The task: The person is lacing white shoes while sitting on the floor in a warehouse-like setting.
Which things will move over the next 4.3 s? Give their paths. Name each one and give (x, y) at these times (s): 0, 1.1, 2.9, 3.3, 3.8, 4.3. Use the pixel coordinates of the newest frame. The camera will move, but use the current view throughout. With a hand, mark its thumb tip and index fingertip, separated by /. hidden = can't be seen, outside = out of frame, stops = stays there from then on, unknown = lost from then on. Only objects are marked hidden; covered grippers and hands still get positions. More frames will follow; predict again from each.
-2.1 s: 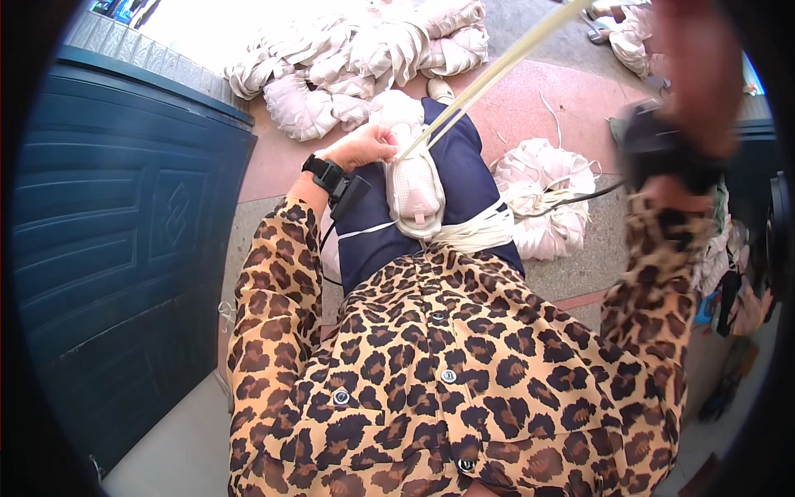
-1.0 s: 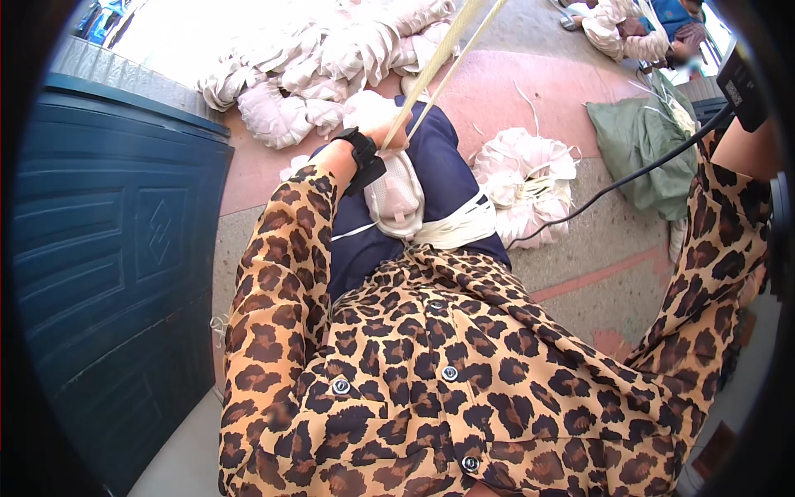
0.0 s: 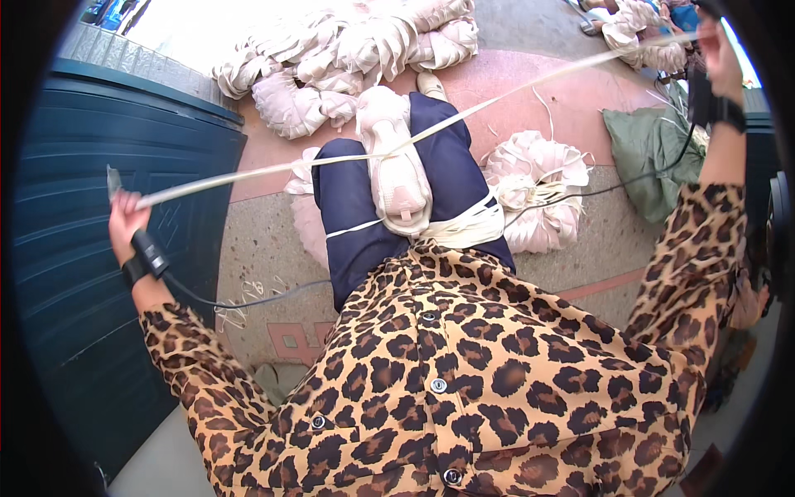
cream flat shoelace: (395, 152) (393, 159) (416, 156) (408, 154) (446, 118) (407, 153)
left hand: (124, 183)/(124, 190) (370, 172)/(368, 174) (404, 157)/(394, 156) (402, 143)/(393, 143) (411, 149)/(410, 144) (376, 163)/(383, 140)

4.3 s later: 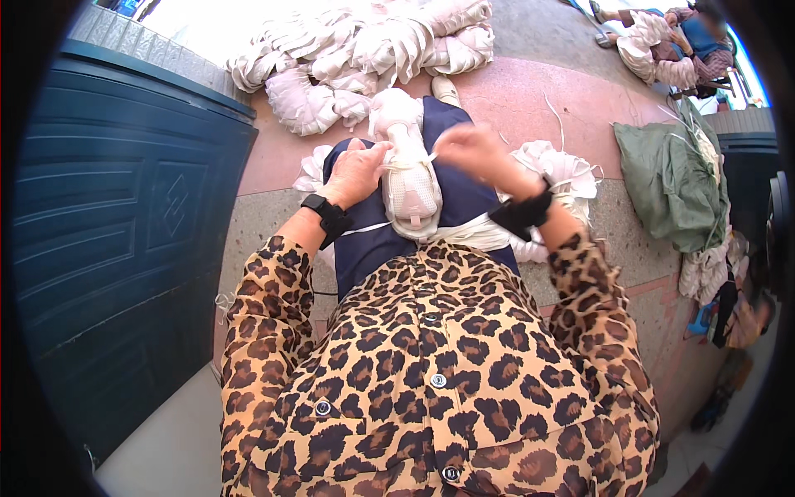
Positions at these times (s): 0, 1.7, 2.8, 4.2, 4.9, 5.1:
left hand: (382, 169)/(389, 148) (182, 145)/(187, 145) (375, 188)/(377, 197) (393, 183)/(380, 182) (389, 182)/(389, 181) (408, 163)/(402, 161)
right hand: (440, 151)/(436, 151) (701, 67)/(695, 59) (433, 174)/(435, 176) (444, 169)/(441, 163) (446, 171)/(445, 169) (445, 173)/(444, 171)

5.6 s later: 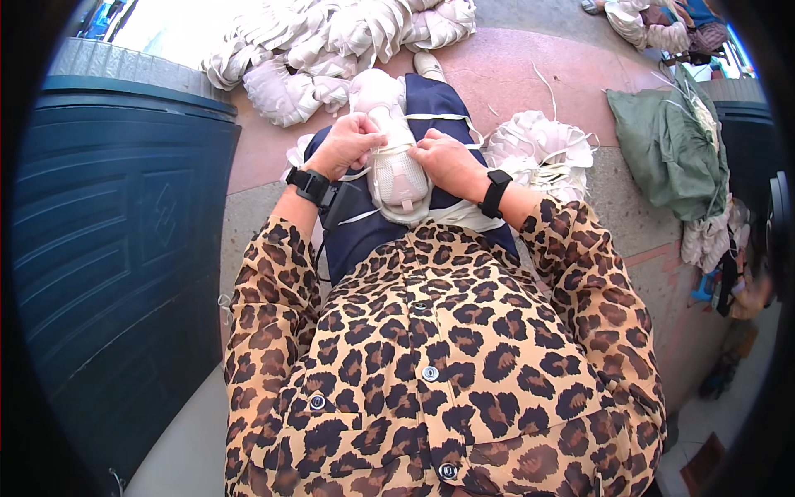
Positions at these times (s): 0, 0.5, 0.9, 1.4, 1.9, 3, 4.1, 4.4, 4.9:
cream flat shoelace: (395, 148) (403, 136) (416, 148) (425, 145) (386, 156) (425, 152) (365, 162) (394, 147) (396, 147)
left hand: (386, 137)/(376, 135) (401, 127)/(396, 116) (396, 125)/(391, 114) (378, 130)/(375, 122) (361, 161)/(360, 165) (365, 151)/(364, 151) (205, 160)/(214, 160) (371, 161)/(370, 156) (383, 171)/(379, 171)
right hand: (424, 162)/(417, 157) (418, 160)/(417, 155) (405, 197)/(399, 188) (681, 20)/(661, 12) (398, 176)/(402, 171) (714, 151)/(710, 166) (429, 154)/(436, 155) (429, 166)/(439, 168) (431, 169)/(442, 171)

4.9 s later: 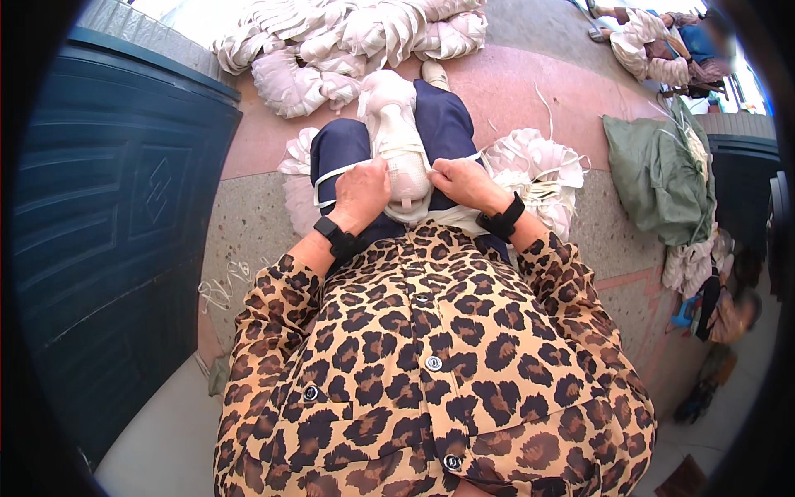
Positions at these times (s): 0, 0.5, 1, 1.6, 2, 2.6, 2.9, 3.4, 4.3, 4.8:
cream flat shoelace: (402, 150) (401, 151) (401, 151) (406, 150) (422, 128) (388, 135) (388, 137) (394, 155) (400, 163) (408, 166)
left hand: (388, 172)/(383, 172) (390, 172)/(391, 170) (403, 166)/(401, 170) (399, 169)/(393, 168) (413, 140)/(409, 141) outside outside (372, 157)/(373, 129) (187, 193)/(192, 190) (248, 156)/(253, 158)
right hand: (433, 175)/(442, 178) (422, 171)/(419, 151) (415, 159)/(414, 140) (414, 158)/(412, 143) (446, 118)/(440, 115) (420, 166)/(417, 159) (416, 169)/(416, 165) (410, 161)/(405, 153) (528, 110)/(520, 96) (559, 149)/(557, 132)

